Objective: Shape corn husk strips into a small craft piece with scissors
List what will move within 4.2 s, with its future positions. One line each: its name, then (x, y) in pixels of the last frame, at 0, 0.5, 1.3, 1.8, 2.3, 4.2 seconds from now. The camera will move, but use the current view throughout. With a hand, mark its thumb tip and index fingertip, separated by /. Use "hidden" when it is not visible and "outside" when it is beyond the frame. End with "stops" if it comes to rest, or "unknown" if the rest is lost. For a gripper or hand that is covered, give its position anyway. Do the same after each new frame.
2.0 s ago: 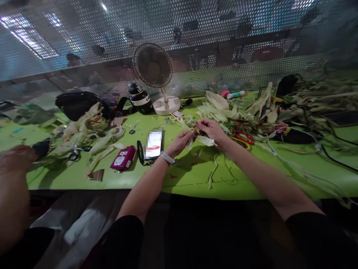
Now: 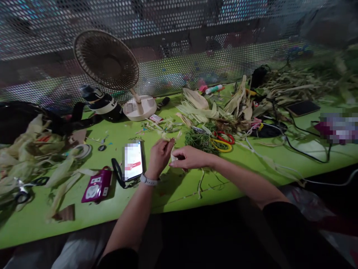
small tied corn husk piece: (173, 152) (180, 156) (175, 150) (173, 156) (177, 159) (178, 161)
thin green twist tie: hidden hidden (190, 134) (186, 134) (208, 124) (221, 119)
left hand: (175, 142)/(173, 149) (177, 142)/(173, 151) (173, 143)/(171, 139) (175, 141)/(175, 138) (180, 143)/(179, 140) (206, 132)/(216, 120)
right hand: (170, 167)/(182, 164) (178, 162)/(187, 165) (206, 138)/(205, 138) (197, 142)/(200, 143) unknown

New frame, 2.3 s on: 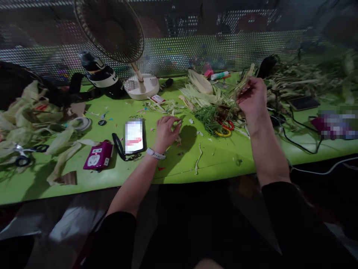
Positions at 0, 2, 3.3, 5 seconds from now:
thin green twist tie: (210, 108) (224, 102) (205, 112) (212, 134)
left hand: (180, 124)/(180, 122) (207, 114)/(218, 103) (200, 89)/(198, 91) (210, 136)/(210, 138)

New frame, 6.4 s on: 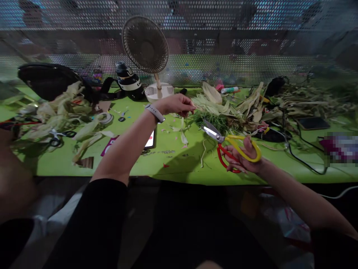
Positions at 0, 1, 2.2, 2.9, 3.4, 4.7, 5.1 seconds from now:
scissors with red and yellow handles: (227, 143) (208, 137) (221, 137) (223, 142) stops
thin green twist tie: (196, 111) (188, 120) (176, 129) (195, 133) (183, 127) (179, 123) (187, 118)
left hand: (192, 110)/(191, 109) (189, 121)/(186, 124) (170, 130)/(169, 133) (183, 129)/(183, 132) (179, 124)/(179, 128) (177, 121)/(177, 123) (185, 118)/(184, 121)
right hand: (245, 137)/(223, 154) (217, 130)/(209, 145) (222, 138)/(227, 137) (202, 131)/(204, 133) (223, 107)/(222, 108) (235, 106)/(233, 103) (242, 88)/(242, 90)

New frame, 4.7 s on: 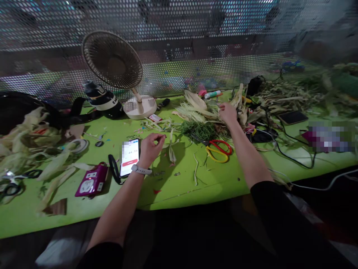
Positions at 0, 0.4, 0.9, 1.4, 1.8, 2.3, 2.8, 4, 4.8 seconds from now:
scissors with red and yellow handles: (214, 148) (214, 148) (214, 148) (214, 148) (214, 148) (214, 148) (213, 145) (221, 159) (215, 143)
long pale corn husk strip: hidden (227, 95) (182, 137) (180, 140) (187, 152) (201, 162) (191, 149) (190, 149) (187, 145)
thin green twist tie: (167, 137) (174, 131) hidden hidden hidden (155, 161) stops
left hand: (164, 137)/(164, 139) (171, 134)/(171, 137) (181, 129)/(181, 134) (156, 128)/(160, 132) (172, 146)/(170, 142) (205, 164)/(202, 169) (195, 150)/(191, 153) (193, 149)/(191, 155) (189, 147)/(189, 145)
right hand: (221, 111)/(218, 108) (225, 93)/(225, 95) (177, 138)/(182, 136) (182, 144)/(189, 145) (191, 154)/(195, 154) (200, 154)/(204, 156) (221, 155)/(220, 149) (217, 168)/(218, 158) (215, 147)/(221, 144)

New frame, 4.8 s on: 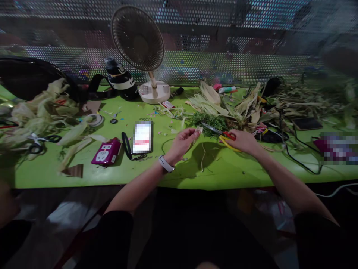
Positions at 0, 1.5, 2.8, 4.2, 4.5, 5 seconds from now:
scissors with red and yellow handles: (224, 136) (231, 134) stops
long pale corn husk strip: (199, 132) (192, 141) (195, 142) (179, 125) (189, 144) (187, 147)
left hand: (201, 133)/(200, 133) (195, 130)/(191, 132) (193, 133)/(193, 135) (178, 117)/(174, 120) (197, 130)/(192, 134) (200, 134)/(195, 137)
right hand: (223, 141)/(229, 139) (195, 135)/(198, 137) (198, 135)/(195, 136) (238, 110)/(233, 112) (205, 120)/(203, 120) (196, 127)/(196, 129)

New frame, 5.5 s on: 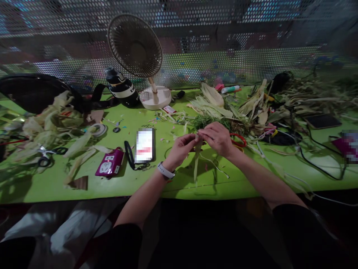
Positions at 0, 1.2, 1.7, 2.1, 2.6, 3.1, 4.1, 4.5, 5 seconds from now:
long pale corn husk strip: (197, 153) (194, 137) (196, 138) (190, 155) (187, 161) (181, 162) (196, 137) stops
left hand: (202, 140)/(201, 139) (196, 135)/(194, 141) (198, 137)/(194, 138) (196, 139)/(194, 141) (195, 139)/(194, 142) (195, 141)/(194, 144) (199, 138)/(194, 144) stops
right hand: (200, 133)/(196, 134) (198, 136)/(196, 137) (199, 136)/(198, 139) (199, 138)/(199, 142) (199, 140)/(197, 139) (200, 141)/(197, 142) (199, 138)/(197, 138) stops

